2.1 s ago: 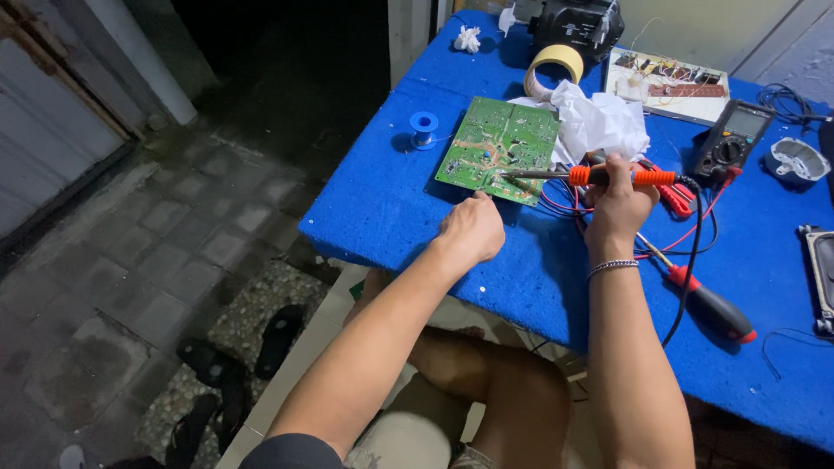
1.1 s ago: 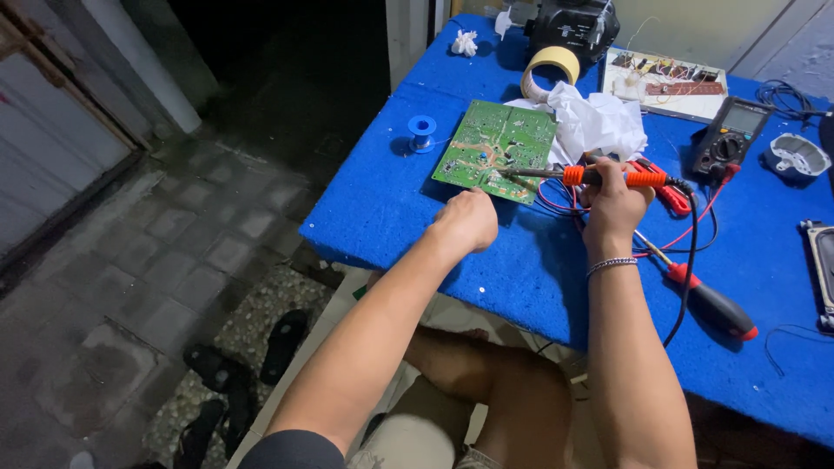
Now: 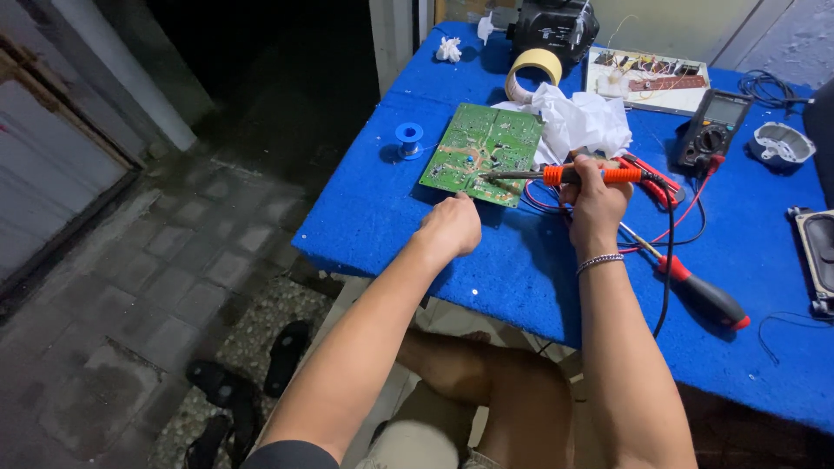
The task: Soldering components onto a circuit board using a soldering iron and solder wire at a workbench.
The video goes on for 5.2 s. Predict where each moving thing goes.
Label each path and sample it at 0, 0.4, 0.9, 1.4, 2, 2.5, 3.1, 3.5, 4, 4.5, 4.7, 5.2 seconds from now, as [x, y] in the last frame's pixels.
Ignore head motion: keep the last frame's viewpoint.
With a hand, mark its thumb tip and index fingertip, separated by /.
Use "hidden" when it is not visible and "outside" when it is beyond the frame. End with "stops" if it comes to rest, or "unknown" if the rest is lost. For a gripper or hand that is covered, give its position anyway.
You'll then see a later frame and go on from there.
left hand: [469, 204]/[458, 208] [469, 207]/[457, 209] [470, 205]/[457, 208] [469, 204]/[457, 204] [466, 208]/[458, 205] [467, 206]/[458, 204] [458, 216]/[449, 208] [455, 216]/[448, 212] stops

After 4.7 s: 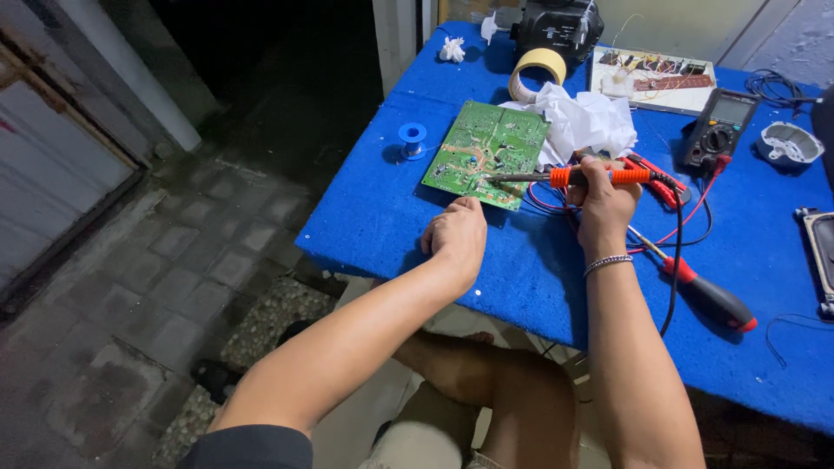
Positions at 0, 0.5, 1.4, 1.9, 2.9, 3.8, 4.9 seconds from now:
orange soldering iron: [571, 176] [568, 179] [564, 179] [578, 170] [598, 167] [572, 172] [572, 172]
blue solder wire spool: [412, 139] [412, 139] [412, 139] [412, 139] [430, 136] [450, 151] [451, 155]
red-handled pliers: hidden hidden hidden [466, 203] [452, 226] stops
left hand: [455, 215]/[452, 209] [455, 213]/[452, 208] [447, 213]/[450, 199] [477, 240]/[450, 200] [442, 148]/[424, 108] [455, 163]/[448, 131] [456, 165]/[453, 134]
right hand: [585, 156]/[578, 169] [580, 163]/[576, 174] [573, 165]/[573, 177] [594, 154]/[588, 165] [628, 150]/[613, 162] [592, 151]/[581, 169] [591, 151]/[585, 173]

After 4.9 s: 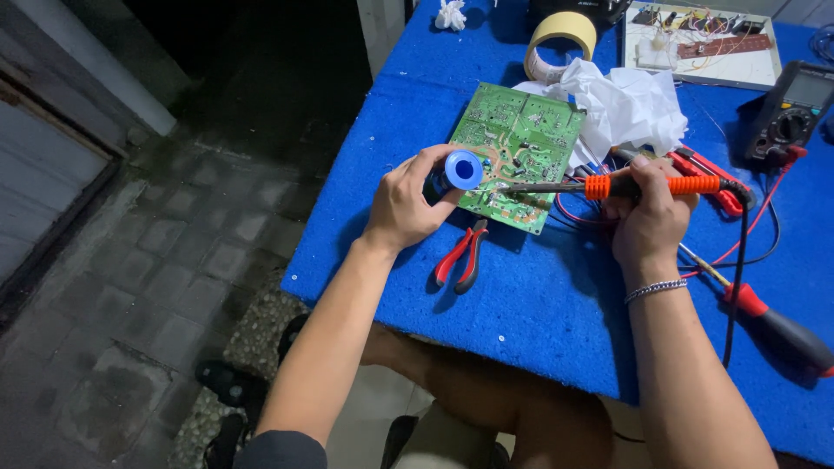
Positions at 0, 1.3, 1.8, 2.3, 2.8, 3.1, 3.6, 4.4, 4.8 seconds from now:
orange soldering iron: [611, 186] [607, 187] [605, 186] [602, 180] [601, 188] [602, 197] [635, 177] [590, 153] [595, 161]
green circuit board: [513, 154] [513, 154] [513, 154] [513, 154] [513, 154] [513, 154] [521, 149] [513, 135] [516, 142]
blue solder wire spool: [457, 173] [379, 156] stops
red-handled pliers: [463, 254] [463, 254] [480, 226] [478, 215] hidden hidden hidden hidden hidden
left hand: [465, 188]/[460, 152] [431, 204]/[393, 182] [477, 244]/[460, 236] [477, 217]/[458, 224] [464, 231]/[449, 224] [469, 225]/[449, 221] [464, 181]/[463, 180] [494, 178]/[482, 177] [502, 175]/[476, 158]
right hand: [637, 161]/[628, 187] [628, 163]/[618, 184] [626, 163]/[613, 177] [623, 157]/[611, 171] [621, 165]/[612, 180] [622, 175]/[612, 188] [660, 178]/[637, 155] [556, 178]/[582, 145] [561, 179]/[589, 150]

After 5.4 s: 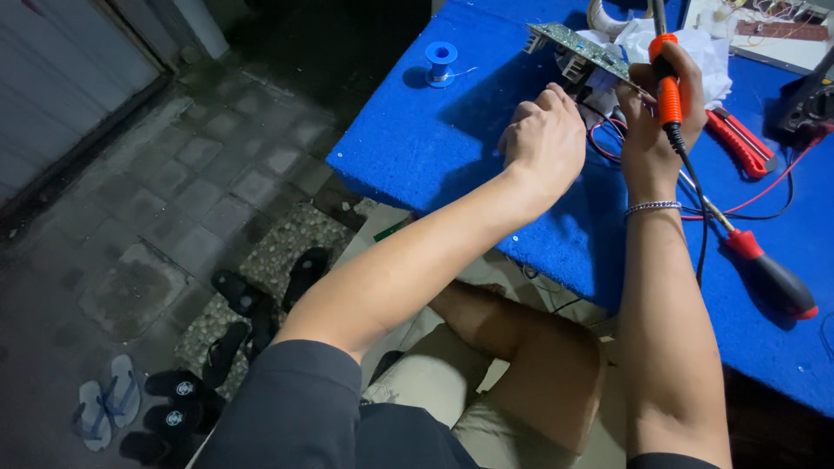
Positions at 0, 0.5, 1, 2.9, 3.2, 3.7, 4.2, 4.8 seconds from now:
orange soldering iron: [663, 63] [677, 69] [673, 70] hidden [726, 96] [719, 75] [705, 63] [683, 63]
green circuit board: [588, 59] [597, 61] [592, 61] hidden hidden [653, 61] [621, 52] [599, 50]
red-handled pliers: hidden hidden hidden hidden hidden [562, 131] [593, 100] [590, 87]
left hand: [566, 116]/[548, 82] [580, 131]/[569, 101] [576, 133]/[568, 88] [574, 138]/[578, 91] [586, 147]/[568, 112] [560, 137]/[551, 136] [578, 110]/[575, 115] [576, 104]/[569, 105]
right hand: [629, 80]/[664, 46] [638, 85]/[677, 52] [630, 91]/[671, 55] [688, 93]/[679, 102] [681, 73]/[704, 74] [679, 75]/[720, 47] [664, 76]/[710, 40] [638, 84]/[683, 47]

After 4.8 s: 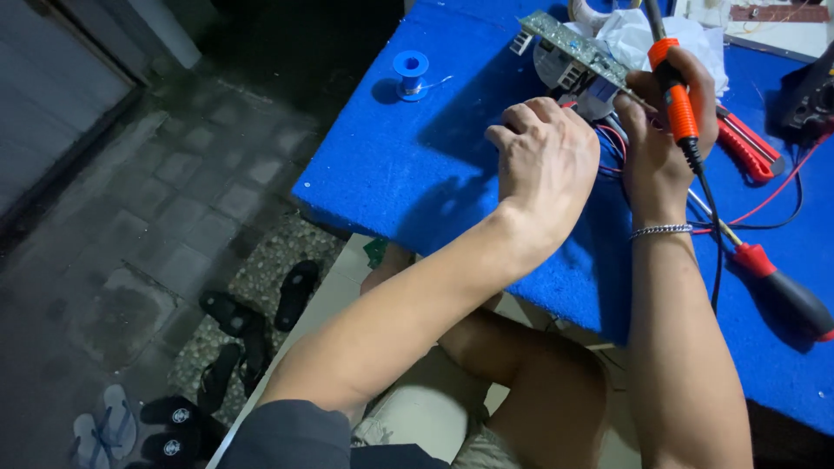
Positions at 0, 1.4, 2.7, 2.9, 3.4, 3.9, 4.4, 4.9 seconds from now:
orange soldering iron: [670, 73] [676, 102] [647, 112] stops
green circuit board: [577, 55] [539, 87] stops
red-handled pliers: [568, 104] [514, 146] [515, 138] stops
left hand: [554, 124]/[547, 123] [512, 155]/[488, 148] [501, 152]/[490, 152] [502, 150]/[489, 151] [500, 150]/[489, 151] [492, 151]/[488, 155] stops
right hand: [621, 97]/[669, 56] [697, 89]/[682, 84] [663, 96]/[655, 103] [662, 101]/[654, 97] [651, 115]/[646, 96] [656, 110]/[640, 106] [648, 123]/[655, 113] [645, 119]/[651, 111]

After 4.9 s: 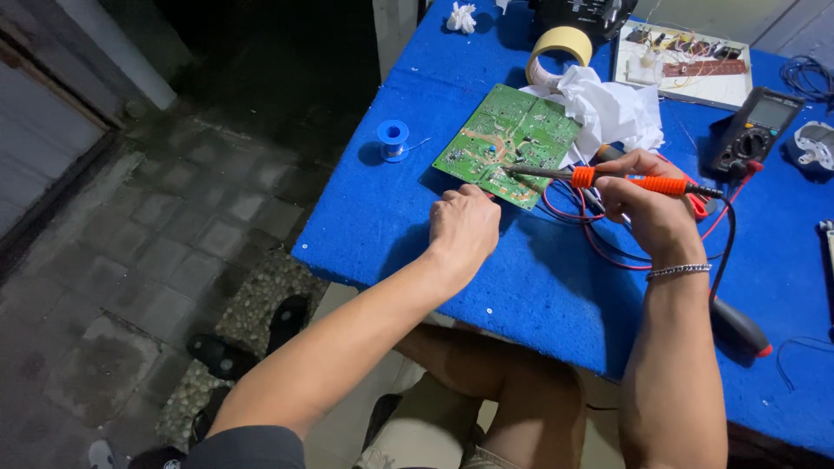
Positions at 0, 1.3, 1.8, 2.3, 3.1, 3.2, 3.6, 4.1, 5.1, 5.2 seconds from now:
orange soldering iron: [596, 179] [558, 151] [625, 139] [639, 137] [652, 134] [650, 136] [624, 142] [609, 153] [585, 178] [584, 179]
green circuit board: [508, 145] [502, 125] [541, 117] [550, 115] [558, 115] [557, 113] [538, 115] [524, 127] [512, 129] [512, 129]
red-handled pliers: [490, 195] [481, 210] [500, 203] [504, 193] [530, 161] [533, 158] [525, 159] [496, 174] [477, 176] [476, 179]
left hand: [474, 208]/[469, 213] [481, 229]/[459, 207] [499, 222]/[483, 212] [508, 205]/[491, 195] [533, 177]/[518, 174] [531, 173]/[519, 165] [510, 178]/[507, 169] [481, 185]/[478, 184] [470, 196]/[460, 190] [469, 195]/[459, 190]
right hand: [599, 184]/[604, 176] [541, 164]/[540, 146] [591, 140]/[615, 128] [604, 137]/[633, 126] [621, 139]/[648, 125] [619, 140]/[647, 125] [585, 146]/[611, 131] [606, 157]/[608, 136] [602, 172]/[590, 172] [602, 171]/[591, 170]

